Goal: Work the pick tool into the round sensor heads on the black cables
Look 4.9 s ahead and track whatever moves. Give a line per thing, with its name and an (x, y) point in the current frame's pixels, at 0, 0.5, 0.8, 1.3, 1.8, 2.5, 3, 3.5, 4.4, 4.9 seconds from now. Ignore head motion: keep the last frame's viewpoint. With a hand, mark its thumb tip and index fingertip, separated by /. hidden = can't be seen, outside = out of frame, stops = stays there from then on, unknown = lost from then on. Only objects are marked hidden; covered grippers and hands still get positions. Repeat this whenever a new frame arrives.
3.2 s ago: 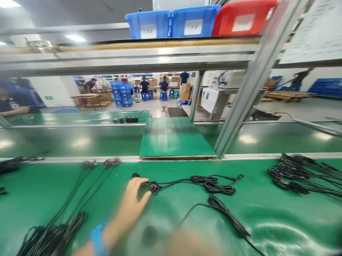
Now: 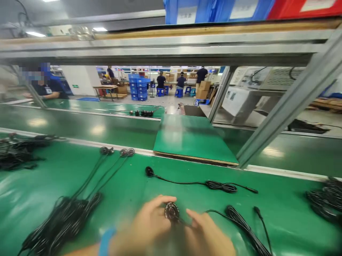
round sensor head on black cable: (172, 211) (171, 215) (172, 216) (173, 217) (173, 216) (172, 219) (172, 220) (172, 216) stops
left hand: (174, 223)/(177, 199) (176, 230)/(175, 204) (176, 236)/(175, 206) (177, 237)/(177, 207) (178, 234)/(178, 207) (173, 230)/(180, 207) (171, 228)/(182, 214) (171, 228)/(177, 204) (173, 226)/(178, 205) (173, 223)/(179, 207)

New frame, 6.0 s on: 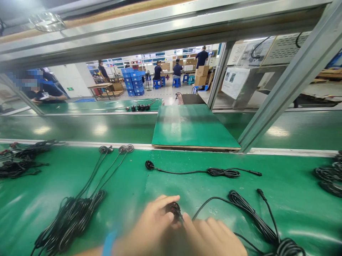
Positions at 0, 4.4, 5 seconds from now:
left hand: (176, 213)/(181, 199) (181, 229)/(182, 204) (180, 226)/(182, 207)
right hand: (192, 229)/(185, 217) (190, 219)/(188, 222) (186, 223)/(184, 220)

